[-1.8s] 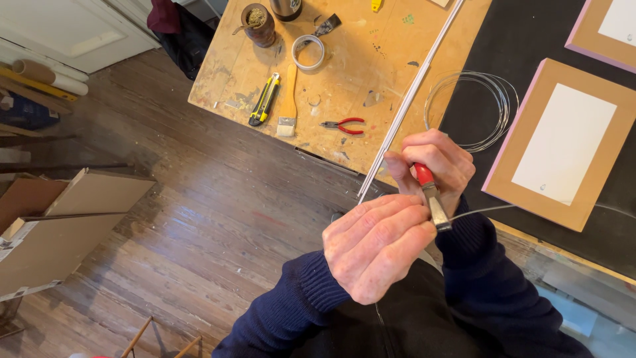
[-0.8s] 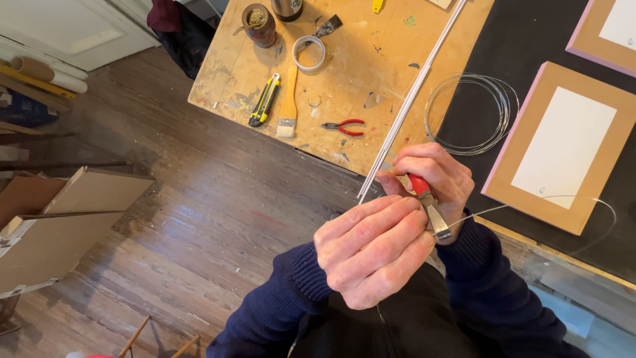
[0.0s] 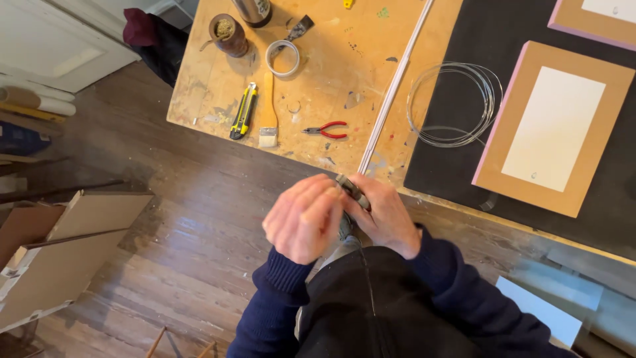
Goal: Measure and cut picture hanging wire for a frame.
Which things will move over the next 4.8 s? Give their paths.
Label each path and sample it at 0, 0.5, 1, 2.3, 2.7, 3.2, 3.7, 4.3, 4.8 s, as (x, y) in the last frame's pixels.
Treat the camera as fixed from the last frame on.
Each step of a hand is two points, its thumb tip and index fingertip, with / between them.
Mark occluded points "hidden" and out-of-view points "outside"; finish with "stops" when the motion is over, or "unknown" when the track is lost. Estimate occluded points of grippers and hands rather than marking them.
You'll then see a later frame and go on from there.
large red and black pliers: (358, 197) (405, 148) (396, 121) (363, 138) stops
length of silver hanging wire: (338, 196) (305, 176) (302, 187) outside (585, 213) (452, 178) (456, 177) (457, 179) (518, 193)
left hand: (339, 188)/(334, 189) (286, 193)/(283, 198) (278, 212)/(272, 219) (507, 185)/(510, 180) (476, 198)/(486, 191) (438, 180)/(435, 178) (447, 178)/(443, 178) stops
right hand: (340, 200)/(345, 188) (398, 155)/(410, 149) (386, 129)/(401, 122) (559, 202)/(551, 192) (499, 207)/(497, 200) (467, 181)/(469, 177) stops

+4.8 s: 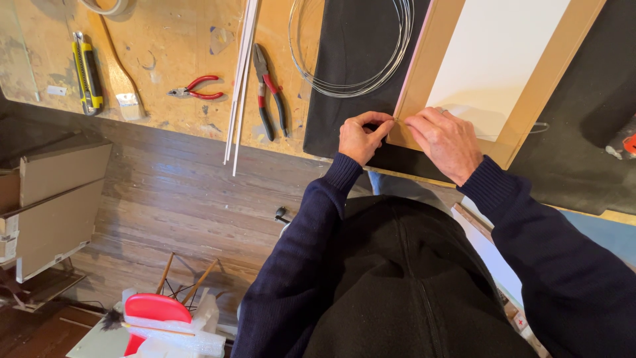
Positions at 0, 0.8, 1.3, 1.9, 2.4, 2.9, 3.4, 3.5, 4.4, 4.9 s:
length of silver hanging wire: (483, 137) (432, 127) (476, 139) (464, 133) (473, 139) (470, 141) stops
right hand: (412, 130)/(411, 123) (446, 140)/(447, 133) (519, 154)/(503, 140) (489, 134)/(484, 130) (529, 150)/(521, 147) (527, 144)/(519, 146) (524, 146)/(518, 146) stops

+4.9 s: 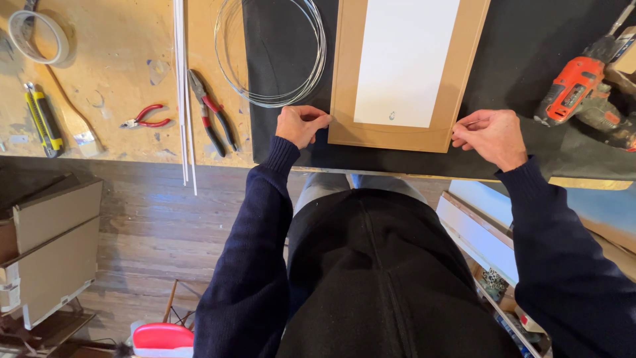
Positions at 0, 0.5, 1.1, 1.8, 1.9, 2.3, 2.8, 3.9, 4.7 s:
small red-handled pliers: (145, 118) (145, 118) (145, 118) (145, 118) (145, 118) (145, 118) (145, 118) (172, 149) (143, 249)
length of silver hanging wire: (403, 128) (403, 128) (403, 131) (420, 71) (345, 131) (212, 270) (153, 273) (79, 265) (73, 235)
left hand: (328, 118)/(324, 118) (330, 117)/(327, 117) (334, 119)/(330, 120) (309, 154)/(312, 151) (255, 177)/(261, 161) (200, 258)/(208, 236) (169, 280)/(172, 265) (77, 276)/(60, 258) (96, 298)/(82, 263)
right hand: (456, 127)/(457, 127) (457, 126)/(458, 128) (451, 133)/(459, 133) (430, 54)/(439, 53) (352, 95)/(356, 91) (224, 283)/(176, 297) (160, 305)/(123, 324) (160, 167)/(163, 166) (138, 276)/(108, 265)

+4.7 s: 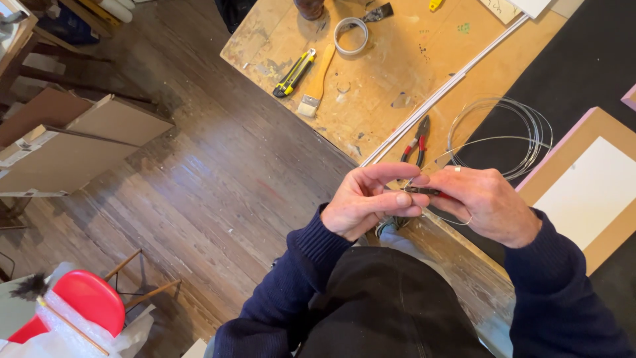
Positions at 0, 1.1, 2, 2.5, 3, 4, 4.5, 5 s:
small red-handled pliers: (429, 191) (462, 199) (455, 232) (451, 212) (459, 206) (460, 205) (458, 199) (464, 212)
length of silver hanging wire: (452, 151) (485, 174) (485, 213) (487, 217) (489, 217) (498, 212) (509, 183) (532, 191)
left hand: (398, 197)/(413, 168) (482, 214)/(484, 194) (470, 254)/(468, 248) (469, 227)/(480, 219) (476, 220)/(479, 225) (481, 217)/(472, 231) (477, 205)/(471, 223) (484, 222)/(478, 235)
right hand: (426, 206)/(420, 182) (529, 213)/(467, 156) (496, 213)/(484, 191) (504, 203)/(488, 195) (511, 195)/(494, 187) (517, 196)/(502, 188) (560, 215)/(566, 177) (581, 233)/(595, 212)

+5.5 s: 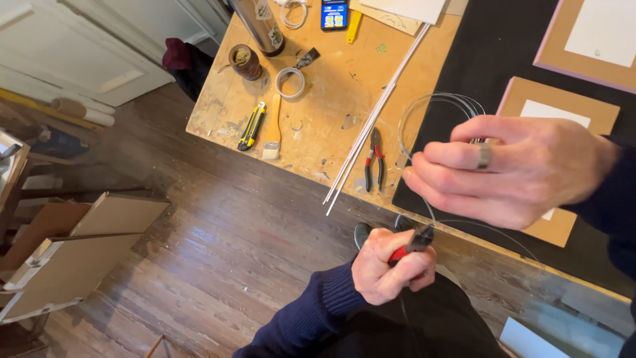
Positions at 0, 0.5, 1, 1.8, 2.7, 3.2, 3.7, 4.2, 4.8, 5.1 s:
small red-handled pliers: (410, 246) (406, 232) (401, 226) (404, 218) (380, 209) (381, 200) (399, 207) (412, 217) (427, 228) (426, 228)
length of silver hanging wire: (432, 216) (422, 188) (420, 191) (419, 182) (416, 201) (418, 193) (422, 187) (446, 193) (464, 238) (452, 240)
left hand: (426, 254)/(422, 268) (421, 239)/(417, 253) (415, 231)/(411, 241) (417, 223)/(412, 234) (390, 219)/(367, 216) (393, 207)/(373, 206) (405, 208)/(404, 229) (413, 221)/(416, 245) (428, 229)/(428, 244) (425, 229)/(427, 245)
right hand: (444, 170)/(411, 163) (446, 221)/(436, 192) (440, 216)/(440, 192) (446, 214)/(436, 183) (429, 204)/(419, 200) (431, 194)/(417, 191) (458, 202)/(440, 171) (469, 217)/(444, 204) (478, 246)/(460, 235) (473, 228)/(465, 198)

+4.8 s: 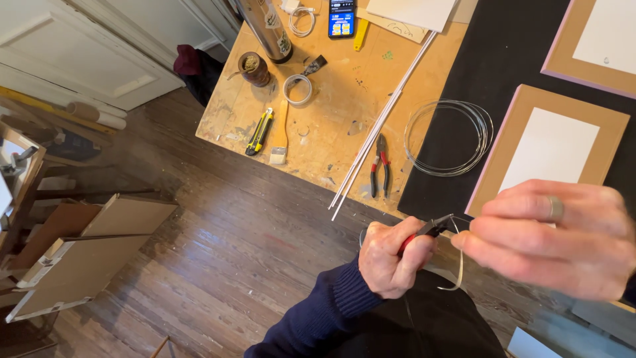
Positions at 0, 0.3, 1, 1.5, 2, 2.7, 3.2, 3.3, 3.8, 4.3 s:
small red-handled pliers: (424, 233) (423, 232) (424, 235) (427, 236) (428, 237) (420, 229) (414, 226) (413, 224) (424, 226) (425, 228)
length of silver hanging wire: (460, 244) (449, 245) (456, 245) (470, 246) (463, 229) (456, 189) (450, 220) (450, 231) (459, 231) (459, 197)
left hand: (426, 233)/(426, 248) (422, 233)/(425, 250) (430, 234)/(430, 247) (433, 236)/(434, 245) (437, 244)/(434, 240) (427, 232)/(424, 237) (424, 228)/(411, 225) (421, 227)/(411, 225) (427, 228)/(423, 242) (431, 233)/(430, 230)
right hand: (473, 253)/(453, 242) (469, 234)/(462, 203) (492, 233)/(473, 204) (473, 237)/(470, 211) (480, 227)/(471, 222) (485, 231)/(473, 200) (466, 218)/(458, 211) (462, 223)/(454, 225) (481, 231)/(475, 197) (464, 207)/(459, 219)

